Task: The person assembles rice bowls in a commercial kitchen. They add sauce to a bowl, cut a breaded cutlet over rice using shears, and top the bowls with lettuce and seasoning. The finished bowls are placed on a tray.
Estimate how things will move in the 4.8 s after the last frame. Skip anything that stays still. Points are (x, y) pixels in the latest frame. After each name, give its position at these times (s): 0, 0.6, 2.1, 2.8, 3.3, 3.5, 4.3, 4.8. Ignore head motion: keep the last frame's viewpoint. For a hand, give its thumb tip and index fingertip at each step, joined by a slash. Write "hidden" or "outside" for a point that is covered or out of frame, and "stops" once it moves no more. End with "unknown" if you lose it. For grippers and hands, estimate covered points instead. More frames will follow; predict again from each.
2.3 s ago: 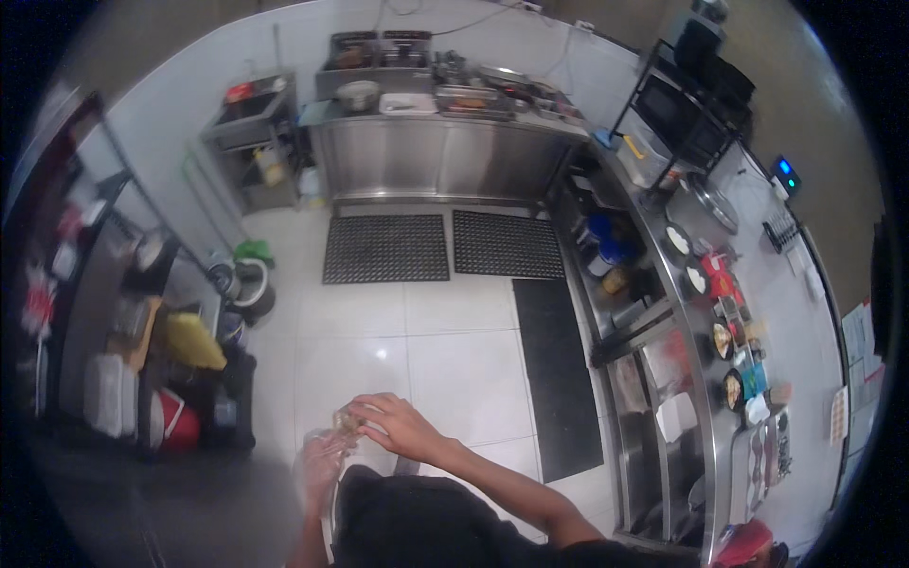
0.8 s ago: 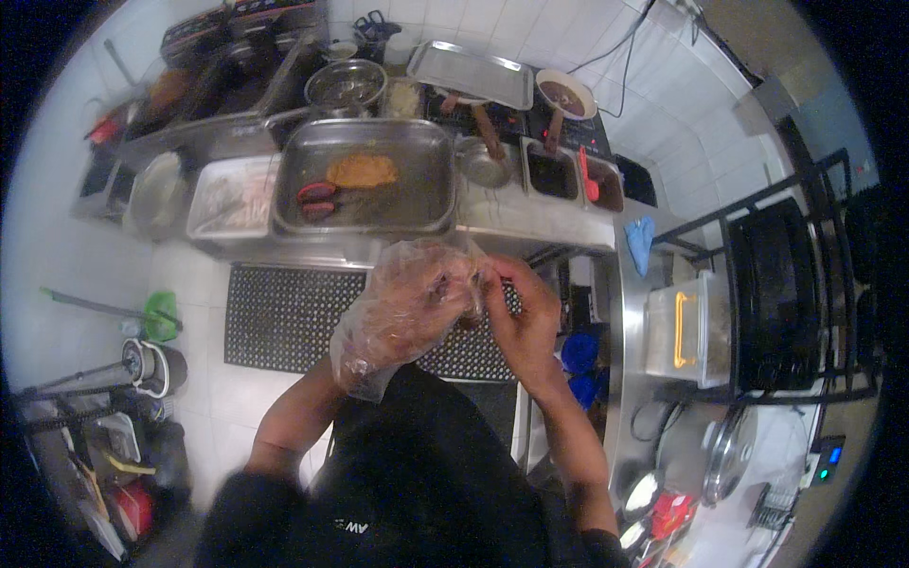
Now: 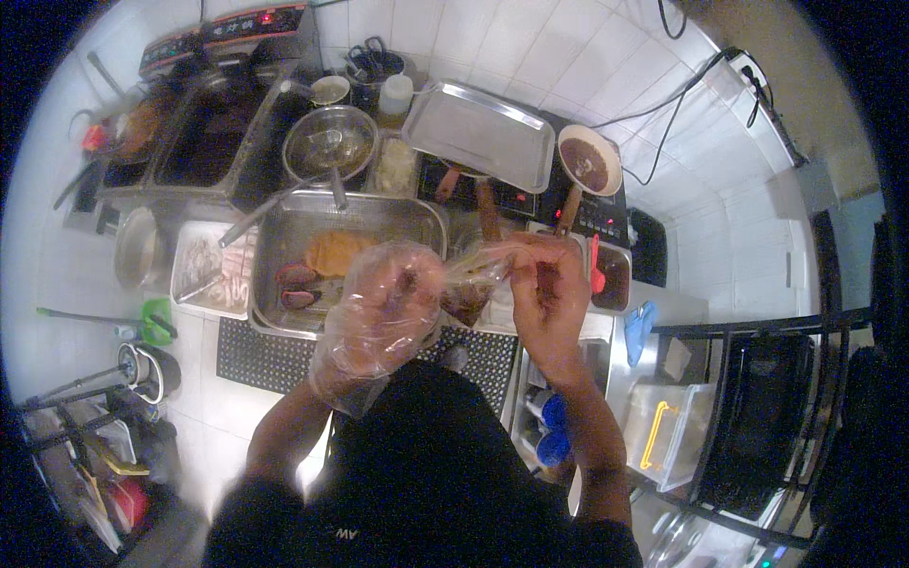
small clear plastic bag of sliced meat: (466, 284) (559, 187) (596, 153) (609, 153) (604, 152) (613, 148) (619, 156) (616, 155)
left hand: (432, 284)/(427, 267) (539, 187)/(542, 177) (574, 142)/(572, 136) (591, 142)/(589, 138) (581, 145)/(586, 134) (604, 139)/(607, 127) (624, 157)/(627, 152) (620, 157)/(620, 155)
right hand: (514, 257)/(516, 253) (612, 208)/(599, 203) (601, 143)/(596, 139) (615, 143)/(612, 140) (613, 144)/(609, 141) (612, 131)/(609, 120) (607, 142)/(603, 138) (608, 142)/(603, 139)

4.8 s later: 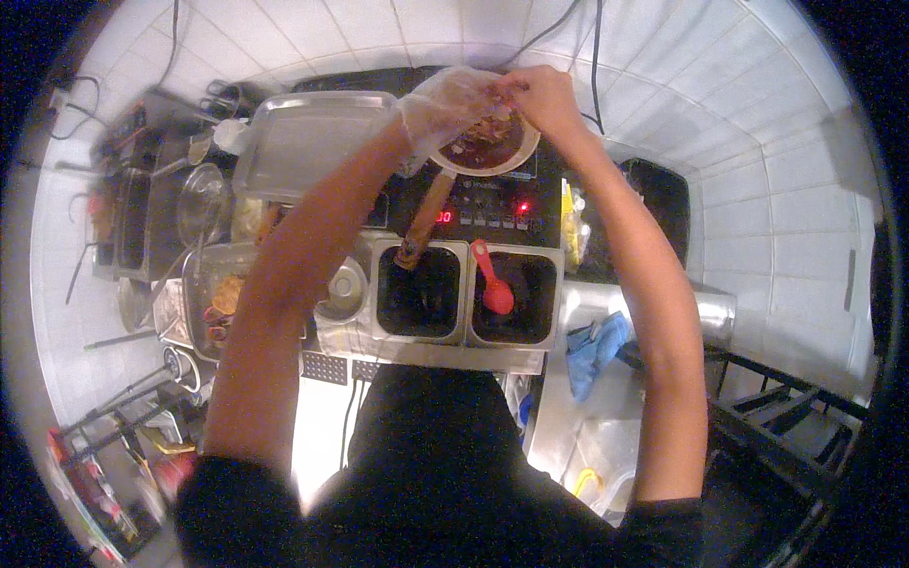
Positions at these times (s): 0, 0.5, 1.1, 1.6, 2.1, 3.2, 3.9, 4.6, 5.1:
small clear plastic bag of sliced meat: (497, 108) (485, 103) (503, 102) (644, 219) (631, 218) stops
wooden spoon: (267, 220) (267, 220) (267, 220) (267, 220) (267, 220) (267, 213) (242, 141) (434, 128) (453, 123)
left hand: (505, 109)/(515, 103) (496, 105)/(503, 97) (493, 125)/(498, 105) (321, 120)/(345, 96) (256, 188)/(255, 173) (289, 215)/(286, 199) (241, 227)/(248, 207) (374, 134)/(424, 109) (415, 137)/(445, 116)
right hand: (501, 86)/(498, 82) (512, 86)/(495, 74) (541, 90)/(523, 79) (615, 251)/(636, 218) (391, 195)/(407, 188) (397, 173)/(400, 176) (372, 221)/(385, 210) (535, 339)/(527, 326) (532, 340)/(522, 328)

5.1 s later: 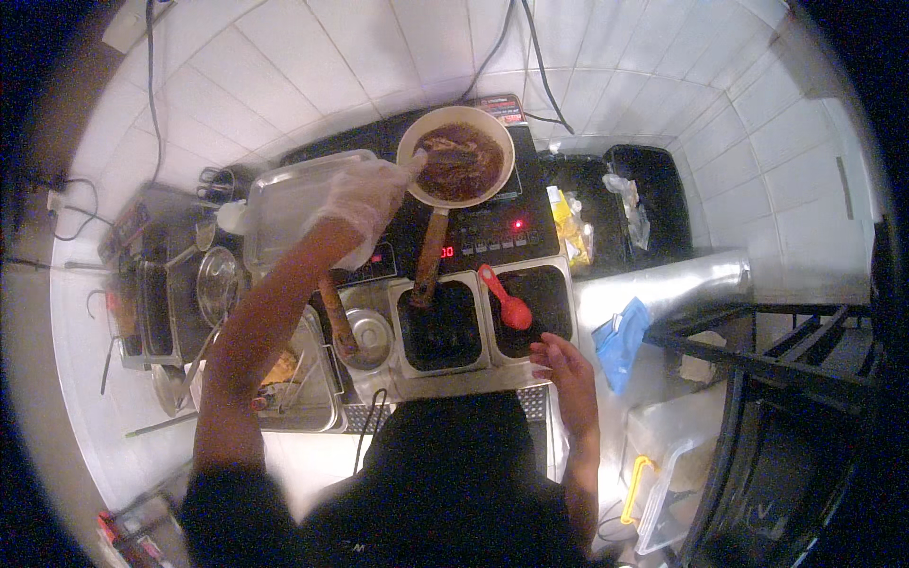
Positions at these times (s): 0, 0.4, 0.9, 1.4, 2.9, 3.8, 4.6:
flat rectangular metal tray: (305, 207) (305, 207) (305, 207) (305, 207) (445, 159) (442, 167) (442, 167)
wooden spoon: (422, 165) (415, 180) (409, 172) (420, 176) (280, 268) (283, 275) (283, 275)
red and black kitchen shears: (264, 400) (264, 400) (264, 400) (264, 400) (264, 400) (264, 400) (271, 377)
left hand: (392, 186)/(414, 159) (384, 201)/(407, 179) (386, 190)/(399, 166) (405, 199)/(412, 179) (282, 311)/(284, 294) (286, 408)/(285, 406) (278, 382)/(274, 371)
right hand: (551, 345)/(541, 336) (561, 344)/(549, 337) (555, 344)/(543, 336) (561, 344)/(549, 337) (554, 183)/(551, 192) (419, 341)/(416, 340) (356, 396)/(356, 382)

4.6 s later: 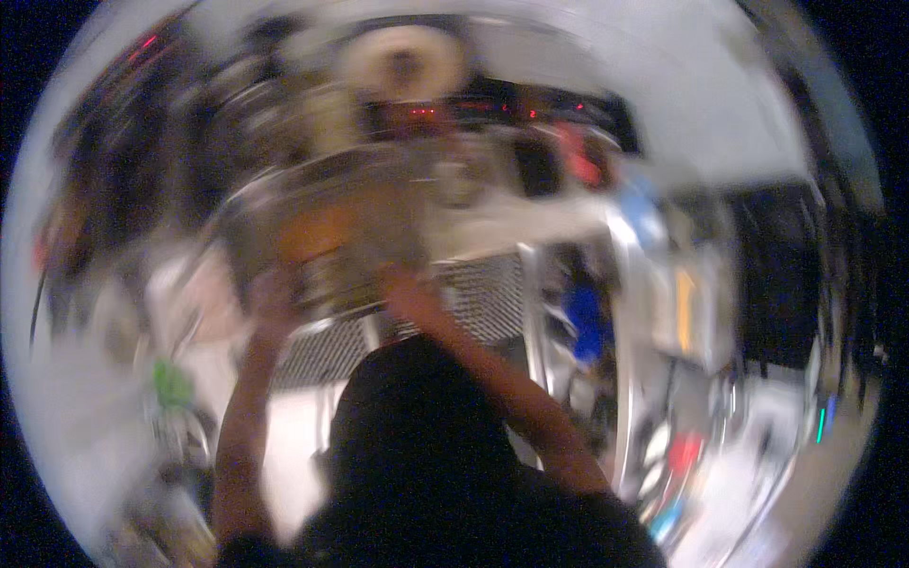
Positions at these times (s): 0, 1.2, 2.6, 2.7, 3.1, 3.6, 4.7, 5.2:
red and black kitchen shears: (288, 277) (309, 323) (584, 444) (602, 470) (633, 484) (643, 476) (651, 470) (654, 475)
metal tongs: hidden (377, 261) (627, 490) (630, 503) (639, 498) (635, 492) stops
breaded cutlet: (315, 231) (302, 240) (668, 494) (668, 507) (671, 494) (664, 480) stops
left hand: (295, 286)/(289, 272) (317, 308)/(318, 314) (570, 453)/(559, 445) (589, 478)/(580, 467) (619, 493)/(613, 487) (635, 486)/(626, 481) (643, 478)/(635, 477) (648, 483)/(638, 483)
right hand: (391, 291)/(387, 277) (381, 258)/(392, 275) (615, 495)/(614, 482) (621, 508)/(617, 496) (637, 499)/(630, 492) (634, 496)/(625, 490) stops

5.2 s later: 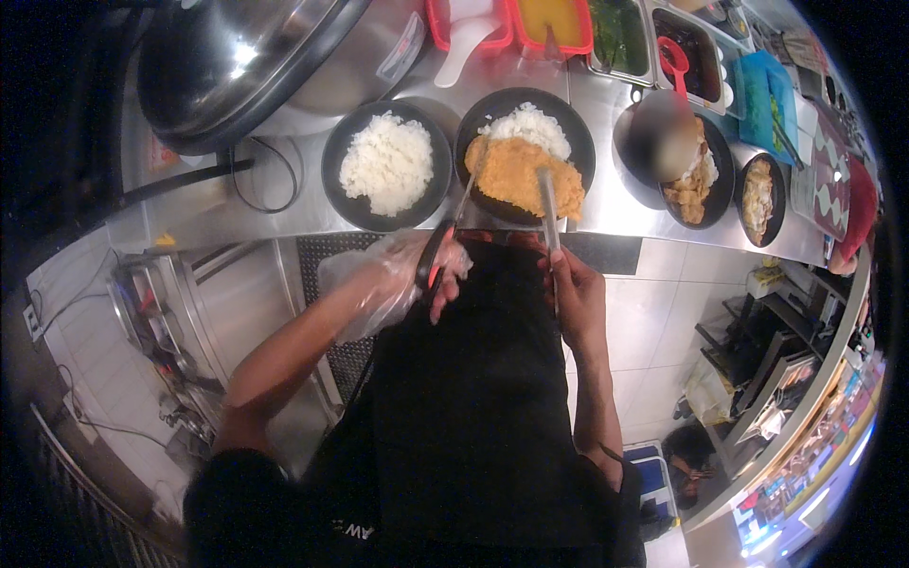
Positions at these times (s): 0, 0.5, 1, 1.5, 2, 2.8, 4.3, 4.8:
red and black kitchen shears: (449, 234) (446, 261) (466, 237) (470, 218) (472, 206) (482, 239) (463, 260) (472, 262)
left hand: (466, 257)/(458, 272) (459, 285)/(449, 295) (484, 258)/(472, 269) (482, 231)/(473, 254) (486, 228)/(474, 249) (494, 257)/(488, 276) (466, 273)/(479, 307) (487, 286)/(482, 313)

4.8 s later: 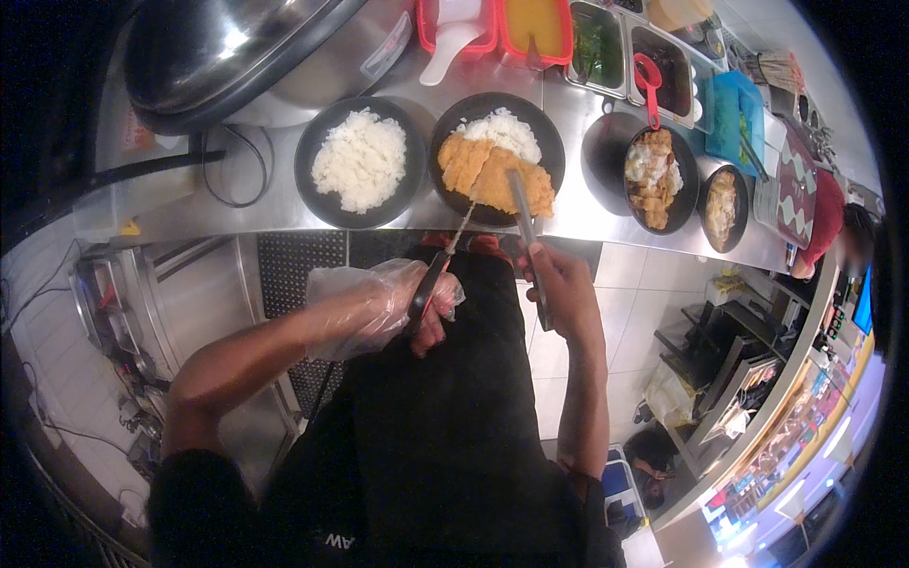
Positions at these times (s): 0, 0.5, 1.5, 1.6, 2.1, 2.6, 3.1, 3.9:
red and black kitchen shears: (442, 260) (466, 232) (469, 230) (470, 225) (469, 229) (458, 268) (469, 251) (477, 224)
metal tongs: (528, 237) (530, 234) (540, 249) (540, 248) (544, 246) stops
left hand: (458, 284)/(451, 311) (478, 258)/(473, 272) (483, 258)/(475, 275) (484, 245)/(476, 267) (474, 245)/(475, 277) (471, 300)/(469, 314) (481, 261)/(476, 287) (490, 245)/(477, 265)
right hand: (531, 247)/(519, 256) (532, 243)/(520, 251) (542, 265)/(530, 265) (541, 266)/(529, 266) (548, 262)/(534, 264) (546, 254)/(532, 255) (547, 253)/(533, 256) (553, 256)/(543, 258)

